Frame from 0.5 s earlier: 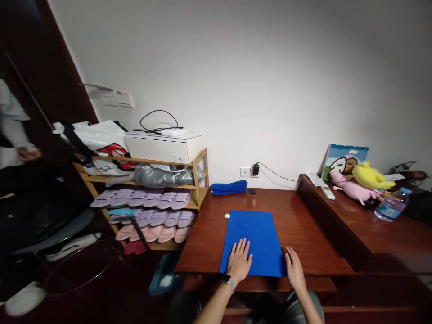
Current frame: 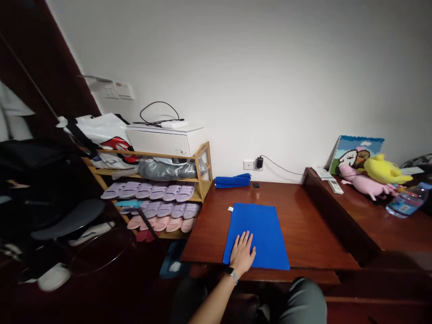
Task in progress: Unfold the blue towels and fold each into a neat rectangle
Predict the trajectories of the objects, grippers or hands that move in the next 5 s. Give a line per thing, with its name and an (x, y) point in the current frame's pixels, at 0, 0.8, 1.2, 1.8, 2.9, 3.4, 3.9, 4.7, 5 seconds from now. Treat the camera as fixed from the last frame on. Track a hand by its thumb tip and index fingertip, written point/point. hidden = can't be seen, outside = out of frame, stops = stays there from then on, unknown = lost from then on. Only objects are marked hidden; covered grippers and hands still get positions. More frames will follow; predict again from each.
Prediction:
blue towel: (257, 234) (257, 234) (257, 234) (257, 234) (257, 234) (253, 234) (260, 235) (284, 222) (284, 221)
left hand: (253, 248)/(253, 234) (252, 238)/(251, 227) (239, 231)/(237, 221) (242, 219)/(242, 210) (237, 209)/(236, 203) (209, 237)/(211, 231) (212, 236)/(213, 229) (216, 222)/(216, 217) (217, 220)/(217, 214)

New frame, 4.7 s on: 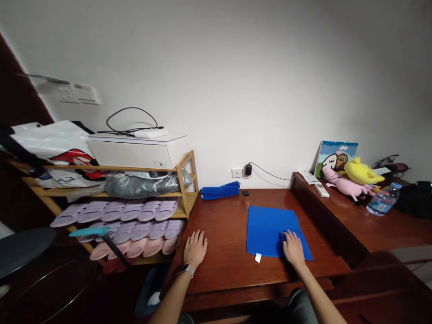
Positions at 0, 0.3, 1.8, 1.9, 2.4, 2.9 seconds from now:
blue towel: (277, 231) (277, 230) (280, 201) stops
right hand: (285, 242)/(283, 233) (279, 243)/(279, 233) (272, 203)/(275, 199) (274, 204)/(275, 199) (217, 208)/(214, 206) (207, 205)/(205, 197)

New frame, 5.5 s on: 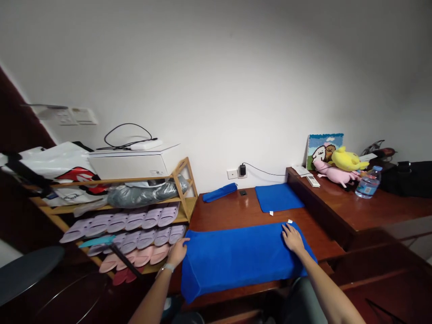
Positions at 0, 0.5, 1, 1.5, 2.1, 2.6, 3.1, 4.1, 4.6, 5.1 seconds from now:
blue towel: (244, 256) (245, 254) (245, 251) (247, 251) (248, 251) (246, 246) stops
right hand: (285, 231)/(283, 225) (283, 229)/(283, 222) (281, 224)/(283, 217) (282, 225)/(284, 218) (282, 226)/(284, 218) (281, 223)/(283, 216) (275, 221)/(276, 213) (281, 219)/(282, 212) unknown

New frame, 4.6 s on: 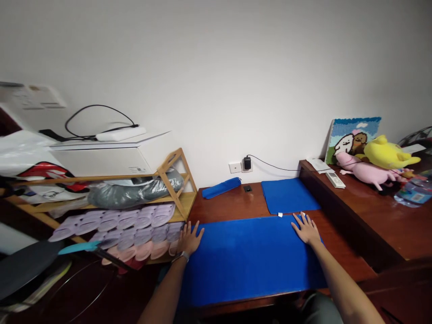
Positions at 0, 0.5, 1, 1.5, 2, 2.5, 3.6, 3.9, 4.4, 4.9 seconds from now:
left hand: (202, 228)/(197, 221) (243, 233)/(244, 223) (195, 236)/(193, 226) (243, 253)/(245, 240) (189, 269)/(189, 253) (241, 259)/(241, 244) unknown

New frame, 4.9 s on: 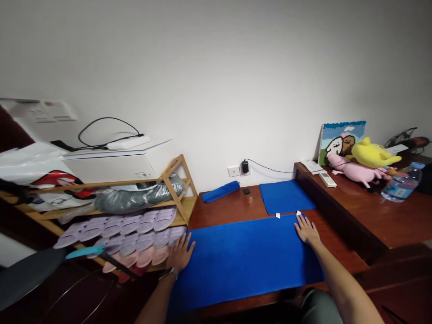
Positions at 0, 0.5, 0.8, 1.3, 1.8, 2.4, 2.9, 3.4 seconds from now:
left hand: (193, 243)/(190, 233) (238, 234)/(238, 223) (202, 239)/(200, 229) (194, 238)/(192, 229) (237, 246)/(237, 234) (194, 259)/(195, 246) (200, 268)/(202, 253) (191, 268)/(192, 254)
right hand: (295, 223)/(297, 216) (248, 231)/(247, 221) (284, 226)/(284, 217) (297, 223)/(297, 216) (251, 241)/(251, 229) (296, 239)/(295, 228) (274, 257)/(272, 244) (303, 257)/(298, 243)

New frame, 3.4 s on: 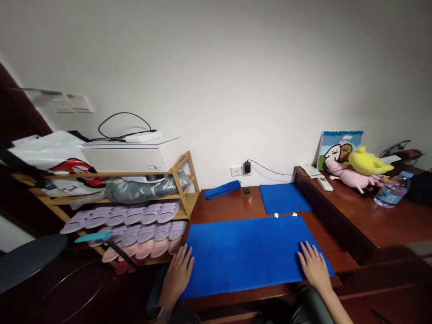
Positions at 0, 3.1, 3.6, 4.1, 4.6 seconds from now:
blue towel: (248, 252) (239, 252) (210, 260) (211, 261) (206, 267)
left hand: (192, 257)/(193, 245) (271, 253)/(269, 256) (171, 294)/(176, 294) (172, 301)/(176, 301) (156, 284)/(156, 287)
right hand: (298, 253)/(294, 240) (275, 199)/(273, 203) (195, 225)/(194, 226) (190, 234)/(188, 236) (207, 214)/(211, 214)

